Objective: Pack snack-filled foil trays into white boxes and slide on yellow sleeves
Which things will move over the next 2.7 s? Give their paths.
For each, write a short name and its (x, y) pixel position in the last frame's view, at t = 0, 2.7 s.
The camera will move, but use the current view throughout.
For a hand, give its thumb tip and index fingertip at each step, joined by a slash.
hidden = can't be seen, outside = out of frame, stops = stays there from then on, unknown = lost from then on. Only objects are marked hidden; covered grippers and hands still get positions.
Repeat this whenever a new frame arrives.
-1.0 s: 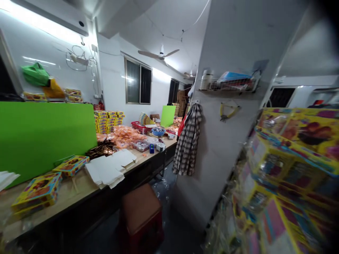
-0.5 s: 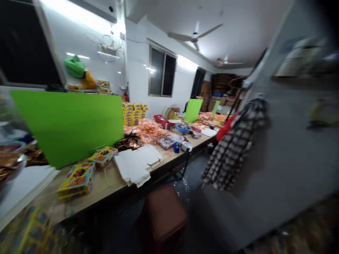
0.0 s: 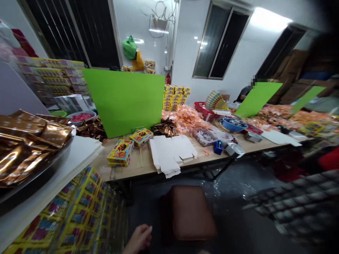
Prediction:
stack of closed yellow printed boxes: (141, 136) (120, 143)
left hand: (151, 220)/(149, 230) (123, 146)/(120, 150)
right hand: (184, 219)/(185, 216) (129, 133)/(129, 138)

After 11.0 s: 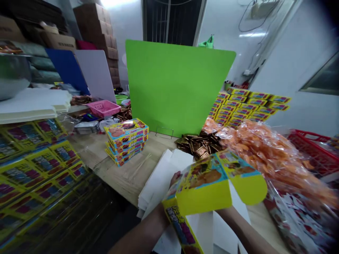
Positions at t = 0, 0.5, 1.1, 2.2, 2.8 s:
yellow folding carton with white inside: (212, 194) (209, 181) (199, 174) hidden (217, 174)

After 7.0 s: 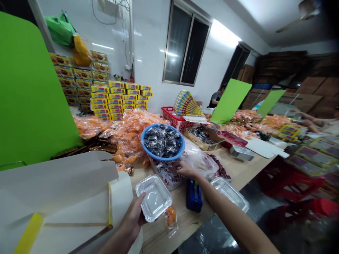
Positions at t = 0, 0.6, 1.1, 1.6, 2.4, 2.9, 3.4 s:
foil tray: (154, 197) (162, 191) (170, 183) (169, 193) (104, 228) (44, 226) (50, 230)
red and white sachet: hidden (165, 169) (168, 181) (167, 189) (116, 213) (64, 214) (68, 224)
wrapped black disc: hidden hidden (171, 162) (171, 198) (119, 230) (60, 230) (62, 241)
dark red sachet: hidden hidden hidden (215, 158) (113, 201) (62, 202) (71, 210)
left hand: (148, 193)/(150, 193) (157, 193)/(157, 188) (166, 188)/(166, 181) (164, 199)/(163, 191) (108, 229)/(116, 210) (42, 223)/(46, 208) (36, 234)/(55, 213)
right hand: (174, 171)/(172, 169) (169, 164)/(166, 166) (173, 155)/(170, 155) (211, 163)/(213, 163) (131, 204)/(132, 200) (126, 168)/(125, 167) (134, 170)/(133, 172)

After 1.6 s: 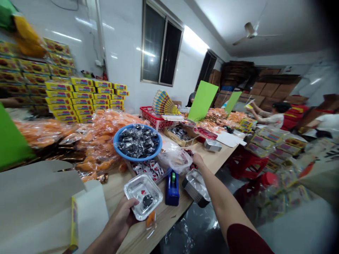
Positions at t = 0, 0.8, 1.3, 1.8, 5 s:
foil tray: (144, 195) (73, 243) outside outside outside
red and white sachet: (143, 192) (76, 233) outside outside hidden
wrapped black disc: (148, 200) (79, 253) outside outside hidden
dark red sachet: (191, 153) (72, 220) outside (10, 247) hidden
brown foil packet: hidden hidden hidden (107, 179) outside
left hand: (140, 203)/(140, 194) outside/(77, 229) outside outside unknown
right hand: (188, 158)/(189, 159) (96, 218)/(99, 212) (93, 177)/(93, 176) (108, 178)/(107, 180) (84, 173)/(86, 165)

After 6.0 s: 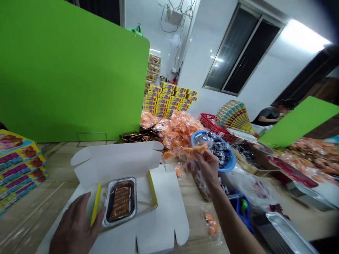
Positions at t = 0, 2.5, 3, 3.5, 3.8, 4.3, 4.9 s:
large wrapped orange piece: (194, 150) (152, 190) (144, 187) (98, 194) (116, 196) (125, 197) (121, 203)
small wrapped orange piece: hidden (169, 220) (198, 195) (124, 200) (117, 212) (148, 184) (140, 196)
right hand: (194, 152)/(193, 152) (171, 238)/(170, 235) (196, 199)/(198, 204) (131, 195)/(133, 187) (123, 198)/(127, 173) (155, 192)/(148, 195) (161, 171)/(162, 167)

